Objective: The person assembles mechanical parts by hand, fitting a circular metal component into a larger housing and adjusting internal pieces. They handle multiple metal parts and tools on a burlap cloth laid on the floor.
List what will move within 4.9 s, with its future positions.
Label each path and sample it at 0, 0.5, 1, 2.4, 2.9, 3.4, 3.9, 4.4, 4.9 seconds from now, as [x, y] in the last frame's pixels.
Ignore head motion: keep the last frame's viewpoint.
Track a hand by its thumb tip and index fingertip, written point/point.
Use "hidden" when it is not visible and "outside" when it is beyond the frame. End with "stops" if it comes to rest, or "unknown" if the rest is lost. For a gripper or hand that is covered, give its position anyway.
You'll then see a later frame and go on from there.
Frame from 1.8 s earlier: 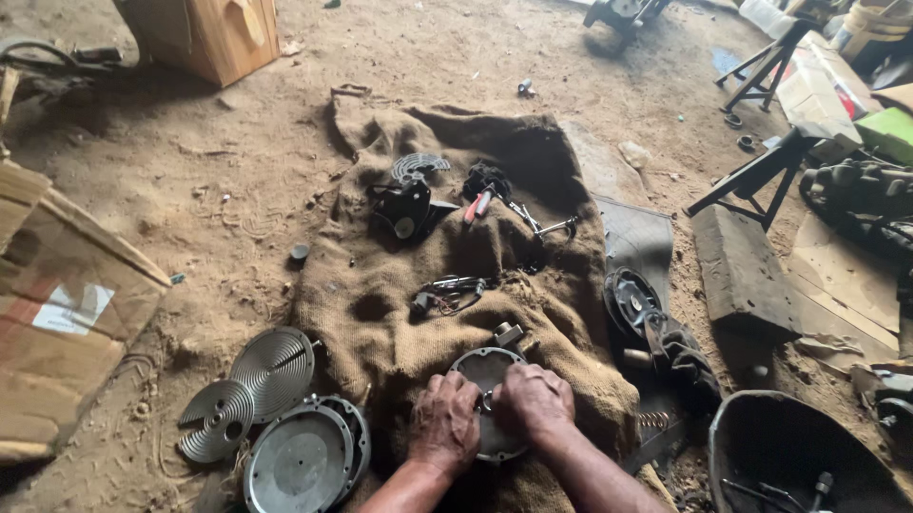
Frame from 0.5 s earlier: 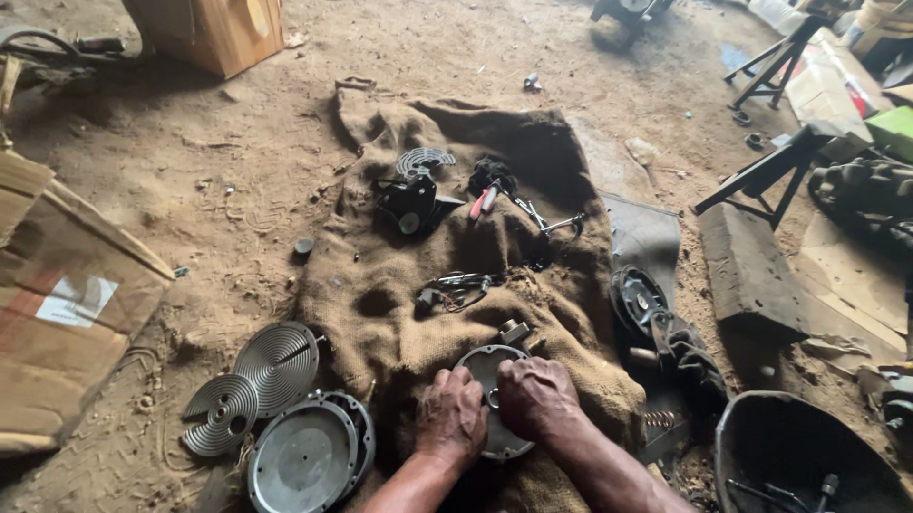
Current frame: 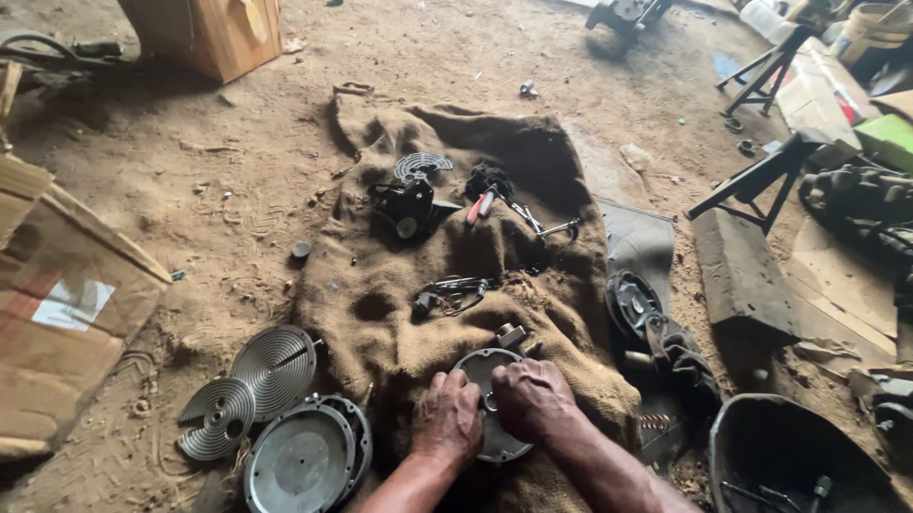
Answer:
left hand: [476, 409]/[472, 405] [479, 409]/[473, 405] [480, 408]/[473, 402] [481, 409]/[473, 400] [479, 410]/[472, 404] [478, 404]/[476, 406] [486, 412]/[480, 390] [477, 396]/[471, 381] [464, 408]/[459, 408]
right hand: [508, 398]/[509, 397] [501, 397]/[512, 391] [515, 388]/[510, 391] [511, 381]/[521, 379] [511, 386]/[516, 378] [505, 384]/[517, 376] [661, 421]/[650, 414] [647, 408]/[638, 408] [642, 411]/[643, 406]

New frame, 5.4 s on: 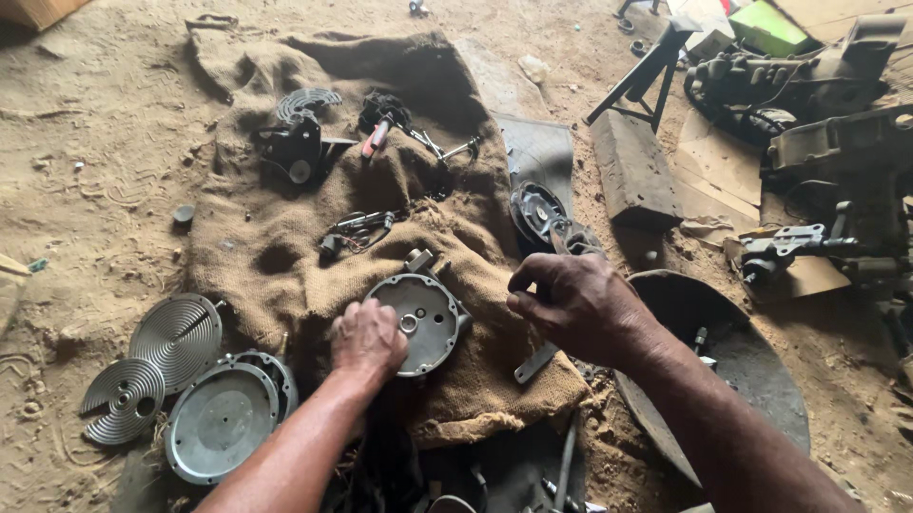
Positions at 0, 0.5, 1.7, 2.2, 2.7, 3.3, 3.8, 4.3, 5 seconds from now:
left hand: [379, 329]/[382, 344] [383, 327]/[384, 341] [398, 325]/[398, 328] [389, 323]/[392, 328] [394, 324]/[395, 328] [380, 326]/[383, 336] [382, 326]/[381, 341] [381, 329]/[382, 338] [385, 321]/[386, 333]
right hand: [512, 299]/[517, 292] [496, 329]/[494, 322] [484, 352]/[480, 340] [480, 348]/[479, 339] [483, 348]/[483, 340] stops

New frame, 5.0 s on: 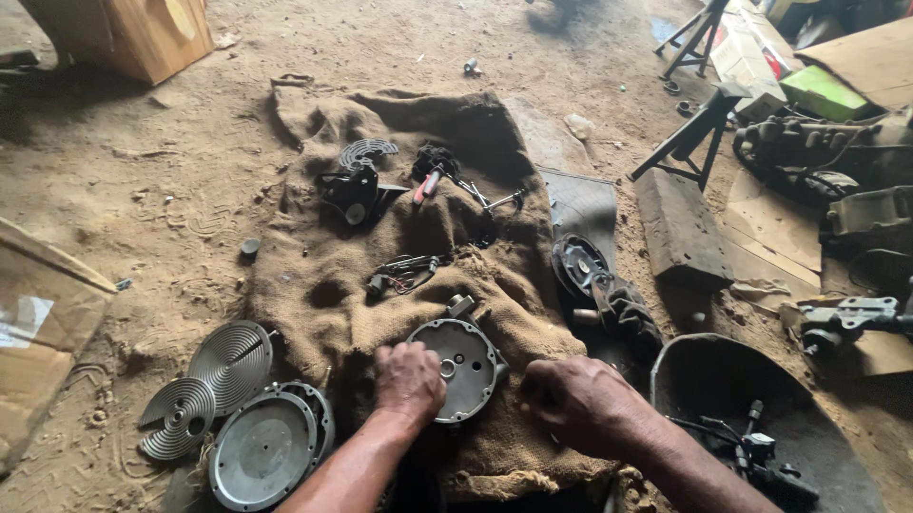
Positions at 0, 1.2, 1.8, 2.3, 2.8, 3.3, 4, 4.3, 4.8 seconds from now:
left hand: [426, 366]/[426, 379] [426, 370]/[425, 384] [420, 372]/[422, 387] [419, 369]/[423, 385] [433, 376]/[425, 373] [423, 375]/[424, 377] [419, 376]/[423, 379] [423, 373]/[425, 374] [392, 346]/[390, 345]
right hand: [526, 406]/[527, 398] [530, 407]/[530, 396] [527, 407]/[530, 398] [527, 405]/[530, 402] [505, 413]/[507, 404] [460, 362]/[460, 358] [449, 364]/[452, 358] [449, 365]/[457, 360] [505, 360]/[495, 350]

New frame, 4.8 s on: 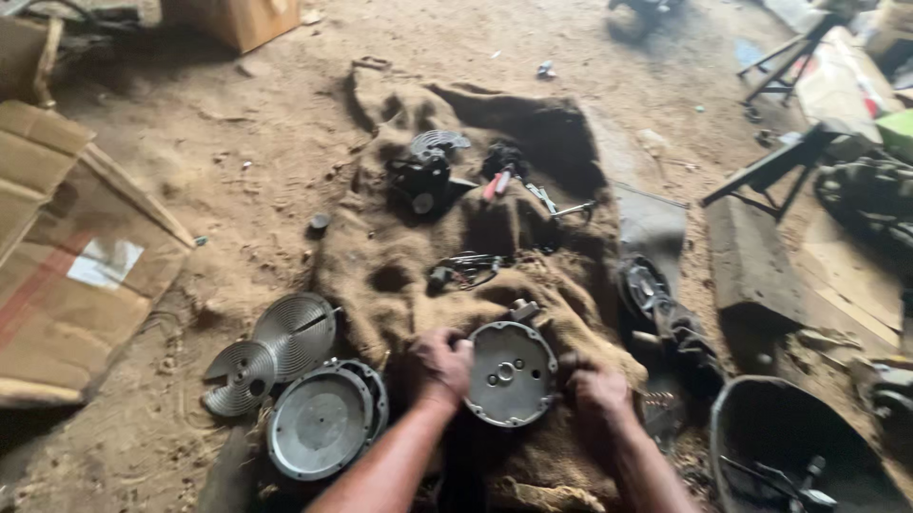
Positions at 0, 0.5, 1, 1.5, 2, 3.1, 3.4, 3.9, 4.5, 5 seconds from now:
round metal housing with maze-like channels: [509, 373] [519, 384] [514, 375] [509, 380] [530, 332] [503, 384] [504, 380] [498, 389] [504, 390] [495, 393]
left hand: [465, 340]/[461, 338] [521, 371]/[526, 365] [471, 358]/[457, 357] [479, 343]/[476, 358] [447, 310]/[509, 331] [464, 356]/[472, 358] [467, 356]/[454, 352] [463, 370]/[456, 378] [463, 367]/[463, 371] [435, 344]/[418, 352]
right hand: [569, 374]/[559, 362] [592, 379]/[564, 361] [582, 379]/[570, 389] [542, 388]/[559, 387] [550, 344]/[583, 296] [544, 451]/[560, 380] [537, 456]/[554, 409] [537, 429]/[551, 392] [545, 394]/[549, 397] [542, 403]/[547, 400]

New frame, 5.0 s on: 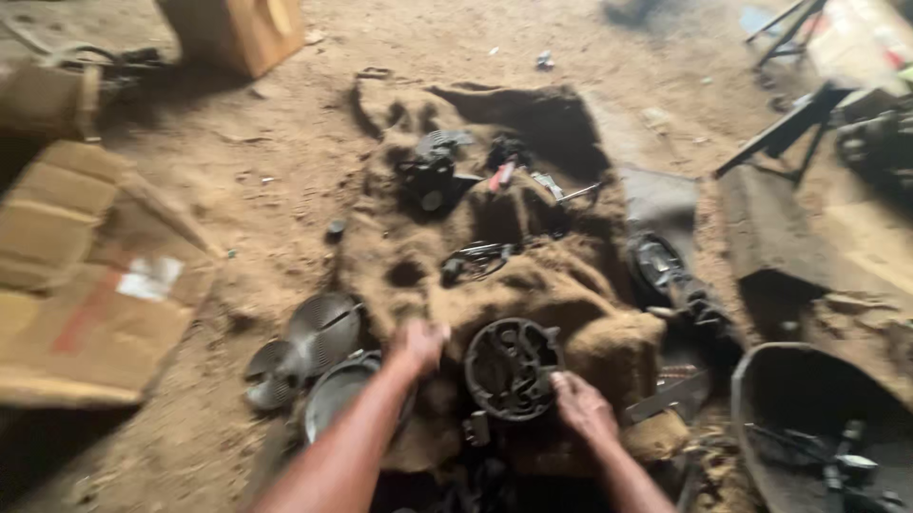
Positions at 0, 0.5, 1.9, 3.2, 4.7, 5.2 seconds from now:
round metal housing with brass pipe: [396, 375] [396, 375] [356, 406] [413, 332] [416, 363] [428, 360]
left hand: [448, 327]/[434, 337] [355, 310]/[350, 269] [371, 337]/[368, 287] [366, 300]/[379, 291] [390, 337]/[392, 318] [401, 359]/[405, 336]
right hand: [555, 375]/[562, 373] [489, 376]/[500, 368] [382, 423]/[397, 417] [417, 380]/[435, 377] [432, 418]/[432, 419] [460, 404]/[458, 395]

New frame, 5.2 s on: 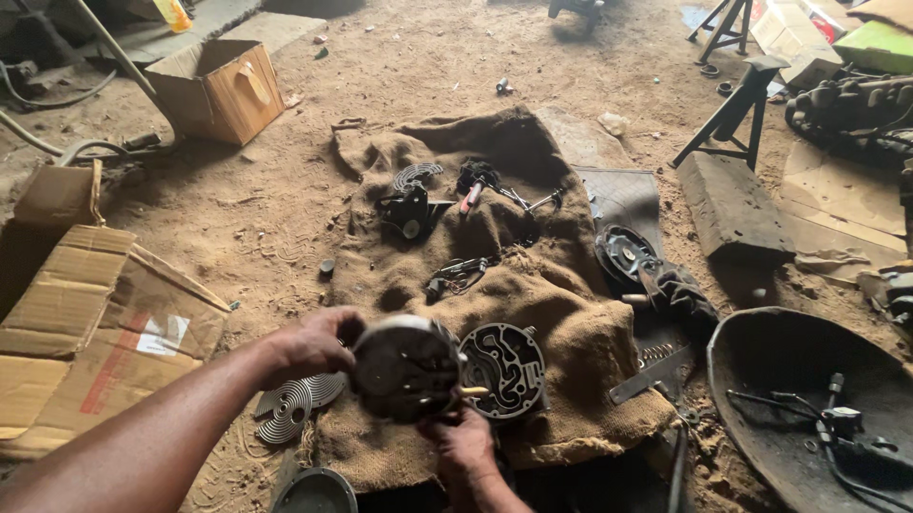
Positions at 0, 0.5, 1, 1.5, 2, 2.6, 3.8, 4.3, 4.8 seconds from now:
round metal housing with brass pipe: [405, 370] [477, 350] [461, 349] [431, 325] [416, 372] [485, 395] [449, 408] [456, 402] [461, 400]
left hand: [368, 366]/[372, 346] [416, 338]/[429, 335] [408, 332]/[410, 319] [384, 298]/[389, 290] [376, 351]/[378, 349] [437, 377]/[437, 360] [408, 366]/[412, 385] [414, 364]/[421, 365] [418, 363]/[426, 358]
right hand: [440, 407]/[438, 400] [506, 378]/[503, 361] [500, 343]/[500, 321] [460, 340]/[460, 353] [441, 377]/[463, 397] [545, 389]/[537, 400] [507, 416]/[498, 437] [515, 413]/[508, 437] [519, 411]/[511, 435]

